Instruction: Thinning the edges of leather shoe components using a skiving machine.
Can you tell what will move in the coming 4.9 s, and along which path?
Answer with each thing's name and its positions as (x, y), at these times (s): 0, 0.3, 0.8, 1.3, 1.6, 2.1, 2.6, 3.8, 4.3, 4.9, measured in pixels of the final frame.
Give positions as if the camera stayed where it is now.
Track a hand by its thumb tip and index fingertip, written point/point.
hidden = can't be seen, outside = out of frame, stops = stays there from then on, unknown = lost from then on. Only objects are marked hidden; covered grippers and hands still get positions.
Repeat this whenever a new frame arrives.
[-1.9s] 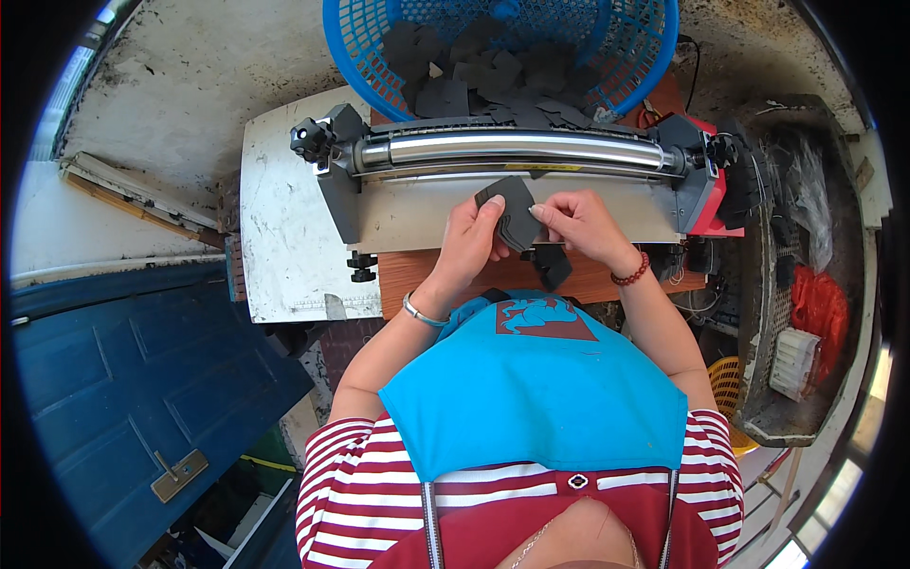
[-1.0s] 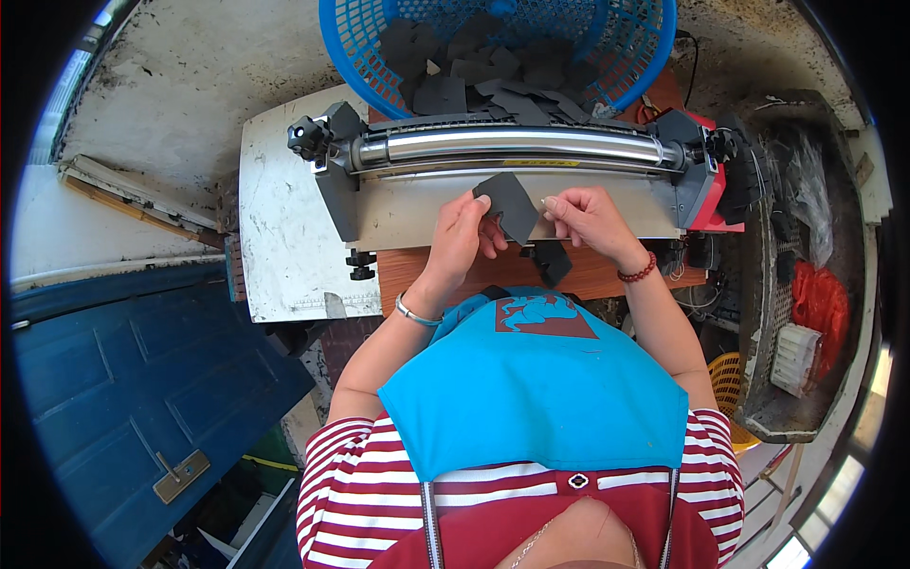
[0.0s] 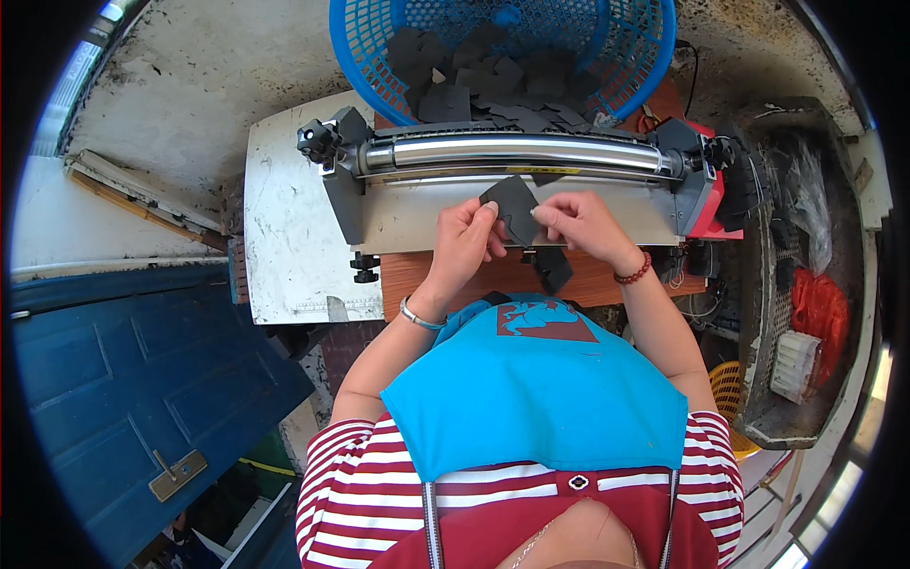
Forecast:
thin stack of dark leather pieces: (510, 209) (497, 208) (542, 213) hidden hidden hidden hidden hidden hidden hidden
stack of dark leather pieces: (552, 269) (552, 269) (552, 269) (552, 269) (554, 268) (558, 275) (583, 287) (590, 241) (562, 225) (526, 214)
notched dark leather piece: hidden (548, 203) (539, 103) hidden hidden hidden hidden hidden hidden hidden
left hand: (491, 206)/(500, 226) (478, 202)/(489, 223) (508, 221)/(523, 228) (537, 297)/(543, 293) (539, 284)/(536, 276) (543, 279)/(539, 277) (572, 287)/(572, 282) (582, 230)/(587, 228) (544, 211)/(558, 226) (504, 200)/(517, 217)
right hand: (542, 206)/(550, 228) (561, 201)/(570, 225) (558, 213)/(567, 237) (576, 266)/(581, 271) (557, 275)/(575, 261) (554, 281)/(561, 272) (583, 290)/(578, 287) (611, 246)/(601, 242) (587, 231)/(582, 236) (584, 204)/(592, 220)

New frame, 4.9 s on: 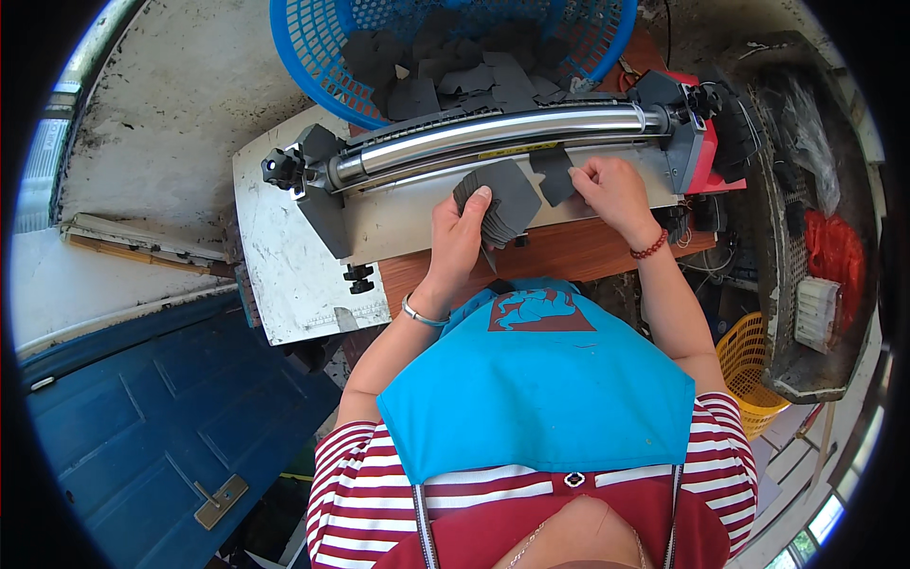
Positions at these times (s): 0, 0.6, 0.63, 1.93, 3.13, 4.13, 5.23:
left hand: (480, 188)/(498, 203) (481, 184)/(501, 196) (485, 184)/(504, 196) (482, 181)/(502, 193) (491, 178)/(512, 180) (484, 178)/(509, 175) (489, 187)/(503, 201)
right hand: (569, 176)/(581, 191) (562, 171)/(578, 193) (558, 168)/(575, 191) (558, 189)/(573, 213) (537, 196)/(546, 215) (533, 202)/(541, 221) (544, 203)/(542, 219)

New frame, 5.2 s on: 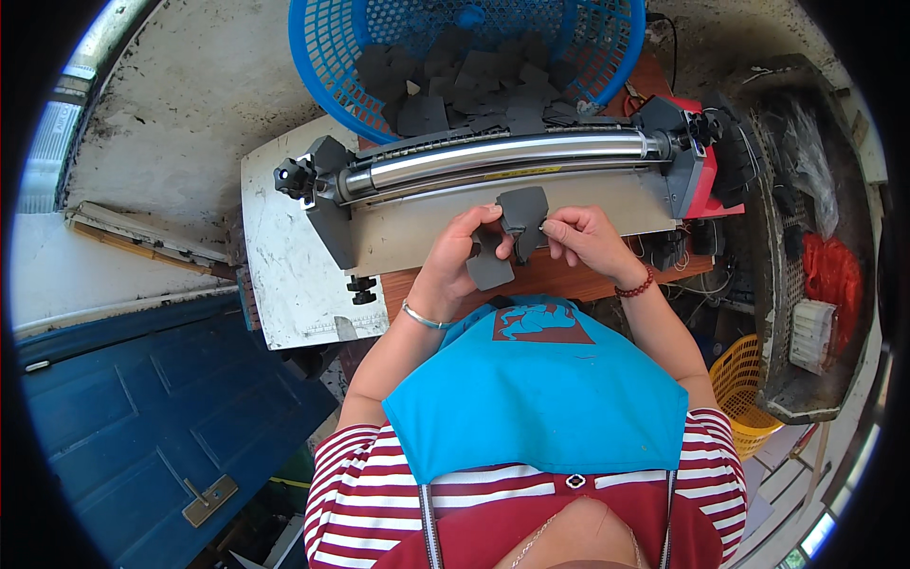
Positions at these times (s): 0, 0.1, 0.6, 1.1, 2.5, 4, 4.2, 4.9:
left hand: (493, 208)/(506, 222) (494, 208)/(508, 224) (500, 219)/(493, 226) (498, 209)/(500, 229) (489, 210)/(499, 228) (533, 252)/(547, 226) (539, 259)/(553, 233) (572, 288)/(590, 277)
right hand: (545, 225)/(543, 241) (547, 225)/(545, 242) (549, 229)/(549, 239) (565, 187)/(573, 209) (543, 222)/(549, 243) (646, 263)/(640, 268) (645, 271)/(641, 277) (650, 261)/(683, 241)

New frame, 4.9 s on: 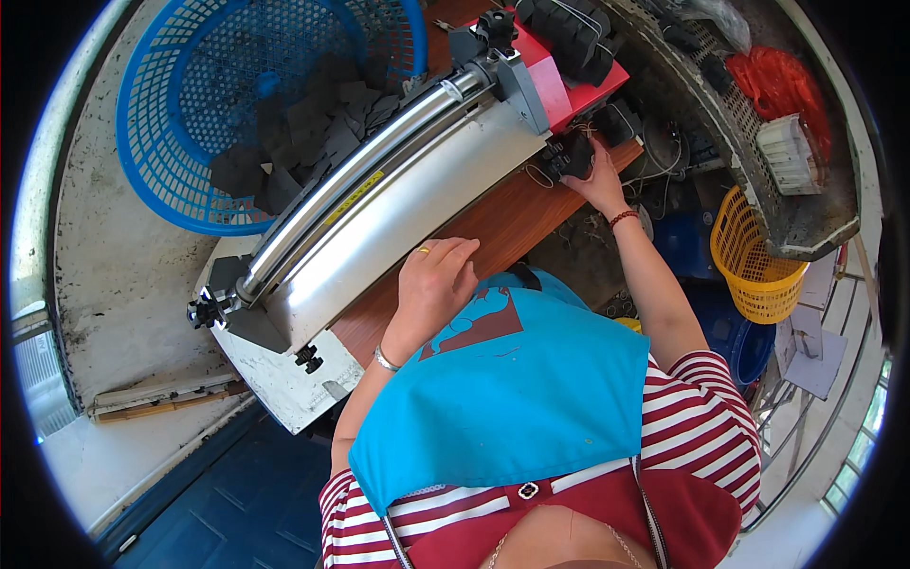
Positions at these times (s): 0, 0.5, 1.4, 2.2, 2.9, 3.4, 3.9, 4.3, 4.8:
thick bundle of dark leather pieces: (574, 154) (592, 166) (537, 201) (548, 245) (514, 264) (479, 242) (483, 234) (482, 233) (485, 243)
white rubber band: hidden hidden (544, 212) (561, 247) (563, 185) (543, 171) stops
left hand: (465, 266)/(474, 246) (513, 258)/(523, 227) (543, 220)/(545, 193) (549, 282)/(553, 228) (482, 307)/(527, 240) (489, 248)/(488, 244) (482, 237)/(491, 240) (479, 247)/(467, 236) (479, 251)/(479, 238)
right hand: (565, 181)/(590, 141) (584, 189)/(608, 154) (573, 218)/(574, 197) (585, 234)/(595, 229) (565, 176)/(562, 180) (544, 189)/(548, 180) (489, 250)/(497, 228) (498, 239)/(500, 233) (503, 250)/(498, 238)

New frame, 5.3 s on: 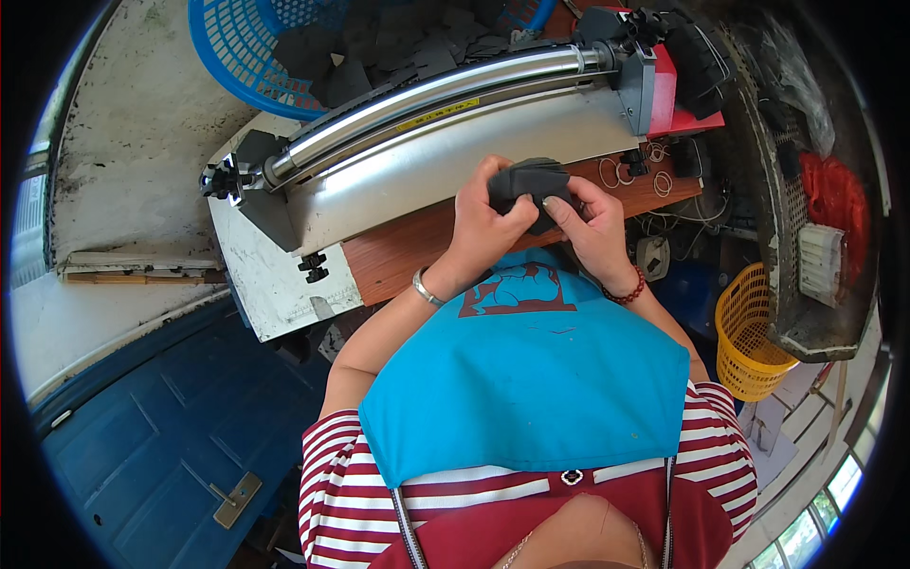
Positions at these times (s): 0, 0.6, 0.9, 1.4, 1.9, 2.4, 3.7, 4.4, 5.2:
thick bundle of dark leather pieces: (530, 191) (520, 171) (481, 169) (452, 173) (432, 172) (421, 171) (462, 221) (472, 229) (473, 227)
left hand: (528, 200)/(522, 177) (514, 174)/(518, 149) (486, 173)/(495, 157) (458, 177)/(466, 164) (437, 179)/(441, 161) (425, 176)/(429, 158) (465, 233)/(465, 199) (470, 241)/(478, 205) (468, 242)/(468, 206)
right hand: (550, 200)/(544, 182) (528, 188)/(524, 177) (530, 168)/(528, 161) (505, 172)/(505, 171) (490, 170)/(491, 169) (470, 181)/(478, 176) (495, 153)/(501, 155) (496, 161)/(495, 143) (500, 115)/(508, 138)

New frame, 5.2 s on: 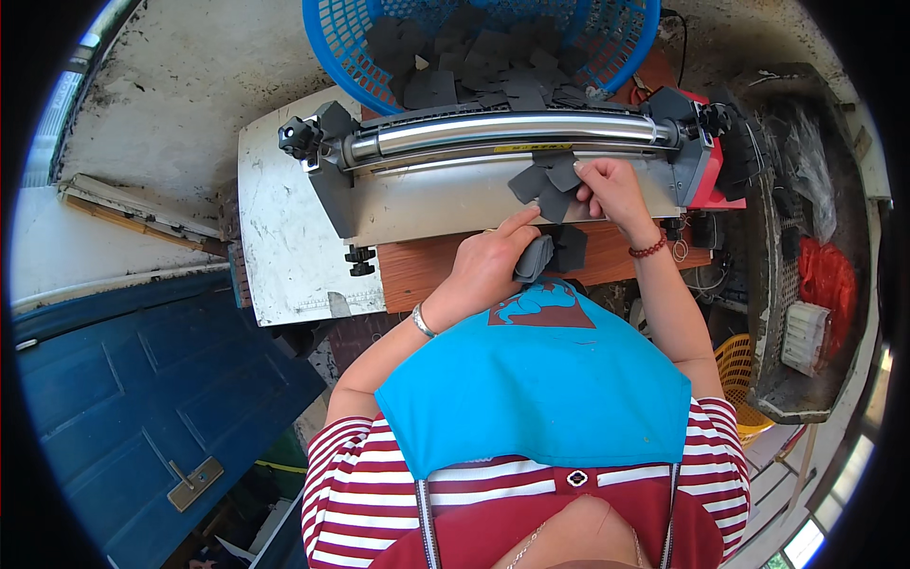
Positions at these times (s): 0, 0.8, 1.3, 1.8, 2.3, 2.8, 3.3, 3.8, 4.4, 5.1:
thick bundle of dark leather pieces: (533, 257) (530, 243) (514, 207) (506, 187) (499, 188) (501, 183) (501, 179) (486, 179) (499, 182) (489, 175)
notched dark leather piece: hidden hidden hidden hidden (531, 190) (553, 166) hidden hidden hidden hidden
left hand: (524, 271)/(534, 238) (521, 255)/(533, 225) (520, 218)/(522, 194) (506, 187)/(515, 176) (502, 186)/(508, 176) (495, 182)/(499, 172) (505, 177)/(509, 167) (496, 175)/(506, 169) (498, 174)/(509, 171) (496, 169)/(502, 164)
right hand: (575, 163)/(575, 184) (562, 223)/(558, 198) (549, 199)/(547, 196) (549, 207)/(547, 218) (557, 202)/(555, 220) (565, 165)/(569, 190) (559, 161)/(568, 186) (560, 183)/(571, 209) (542, 190)/(550, 218) (571, 182)/(567, 208)

